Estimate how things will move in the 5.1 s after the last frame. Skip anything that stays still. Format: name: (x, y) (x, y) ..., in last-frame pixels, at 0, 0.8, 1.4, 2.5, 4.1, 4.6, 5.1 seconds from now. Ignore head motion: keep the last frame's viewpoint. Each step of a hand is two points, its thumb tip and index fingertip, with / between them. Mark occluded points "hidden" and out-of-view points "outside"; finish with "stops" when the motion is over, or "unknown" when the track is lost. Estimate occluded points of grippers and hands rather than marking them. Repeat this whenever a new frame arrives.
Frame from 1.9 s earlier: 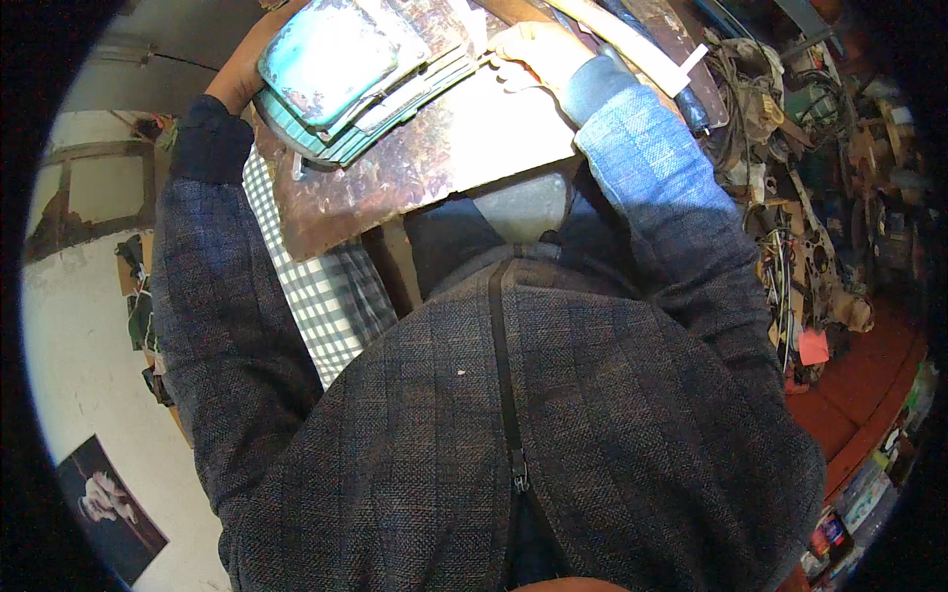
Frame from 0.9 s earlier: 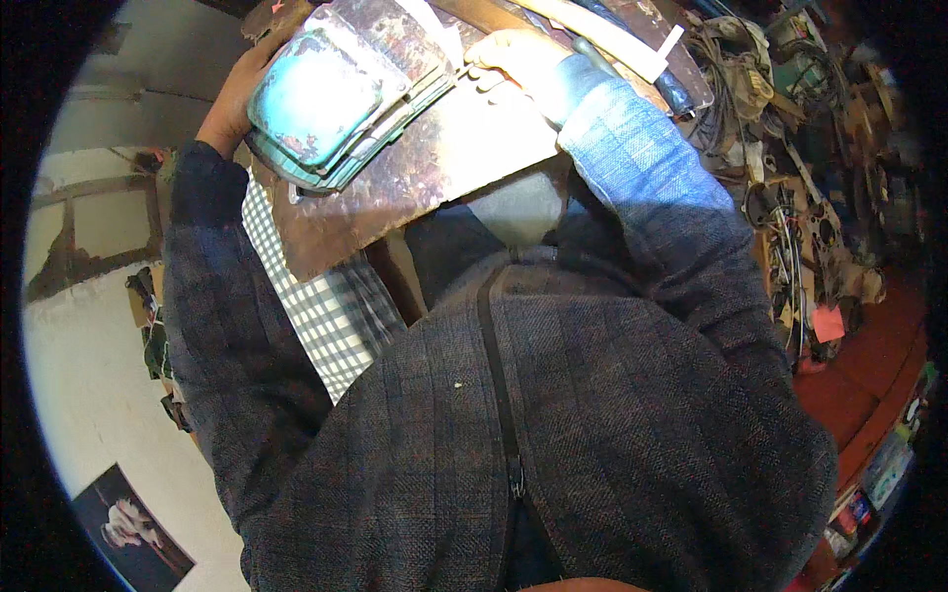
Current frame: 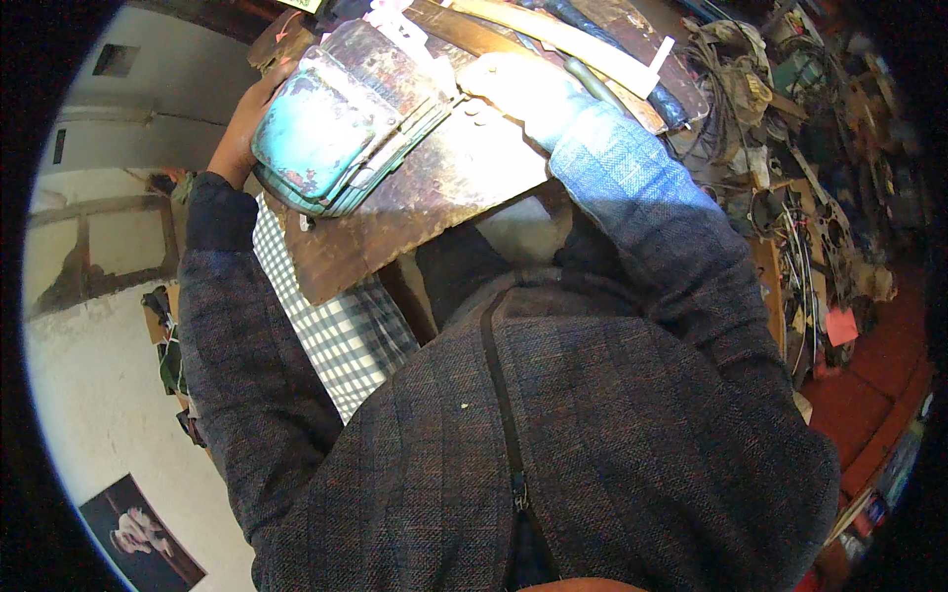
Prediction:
teal electric motor housing: (348, 121) (345, 123) (337, 127) (339, 161) (322, 143) (350, 101) (349, 106)
left hand: (292, 82)/(306, 73) (300, 91)/(307, 68) (293, 94)/(300, 65) (314, 84)/(322, 66) (133, 191)/(150, 169) (323, 219)/(330, 203) (336, 206)/(335, 190)
right hand: (476, 88)/(461, 83) (480, 95)/(477, 82) (466, 88)/(472, 95) (257, 118)/(237, 98) (234, 73)/(238, 64) (239, 35)/(255, 24) (240, 39)/(256, 24)

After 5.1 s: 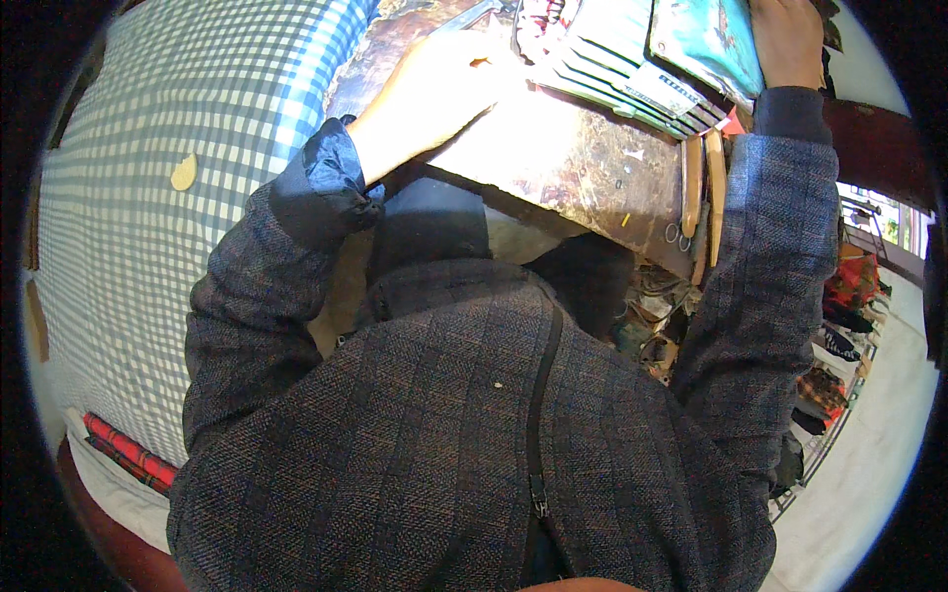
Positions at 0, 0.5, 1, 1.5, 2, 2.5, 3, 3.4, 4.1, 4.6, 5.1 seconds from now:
teal electric motor housing: (640, 56) (635, 66) (637, 68) (643, 65) (636, 71) (633, 72) (630, 74) stops
thin metal bolt: hidden (519, 80) (515, 80) (518, 80) (514, 82) (512, 73) (514, 72) (504, 68) (497, 67) (501, 68) (509, 70)
left hand: (520, 83)/(515, 62) (514, 73)/(498, 72) (507, 75)/(497, 73) (505, 76)/(520, 48) (506, 67)/(492, 58) (503, 63)/(487, 60) (509, 75)/(500, 50) (493, 73)/(478, 63) (478, 67)/(470, 48) (493, 71)/(479, 57) (492, 72)/(477, 54)

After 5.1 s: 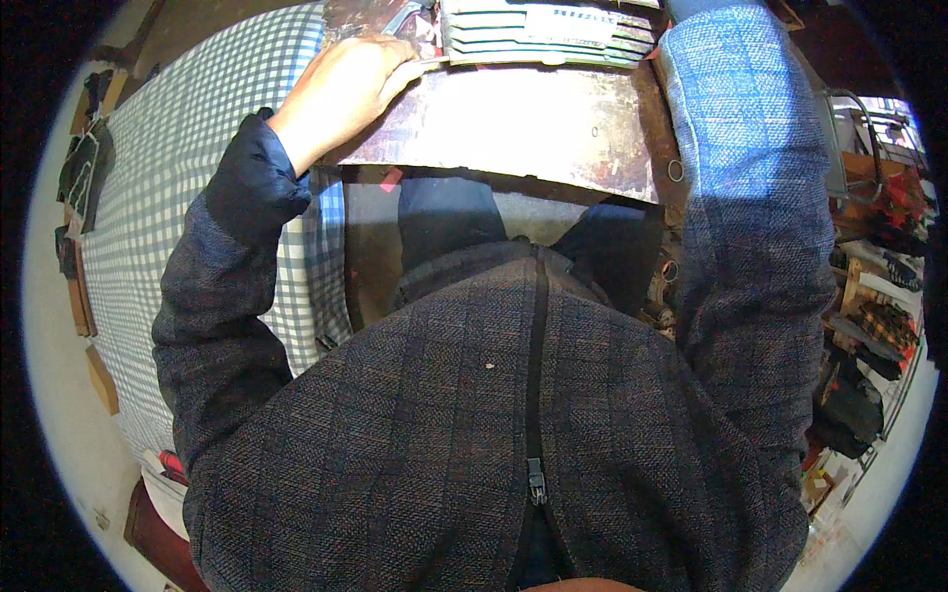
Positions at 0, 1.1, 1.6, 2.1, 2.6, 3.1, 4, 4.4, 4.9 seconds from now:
teal electric motor housing: (550, 24) (548, 24) (549, 25) (550, 26) (550, 25) (550, 25) (552, 26) (552, 20) (538, 6)
thin metal bolt: (436, 61) (429, 64) (437, 62) (435, 64) (436, 67) (439, 64) (434, 66) (441, 72) (439, 89)
left hand: (419, 68)/(403, 58) (418, 66)/(403, 59) (421, 70)/(401, 65) (425, 69)/(403, 59) (423, 65)/(403, 56) (421, 69)/(416, 59) (427, 72)/(407, 60) (432, 73)/(415, 62) (281, 57)/(268, 40)

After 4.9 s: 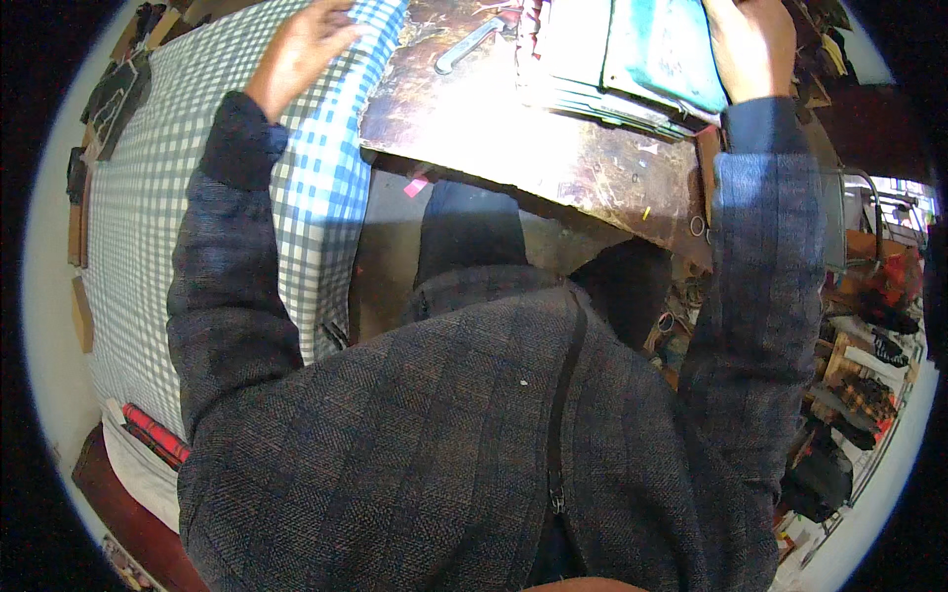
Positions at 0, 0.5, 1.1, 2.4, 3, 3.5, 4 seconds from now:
pale yellow food slice: hidden hidden (241, 183) (472, 519) (577, 548) (553, 555) (304, 72)
left hand: (360, 34)/(348, 13) (229, 161)/(220, 165) (247, 189)/(227, 190) (394, 488)/(327, 405) outside outside (290, 99)/(297, 82)

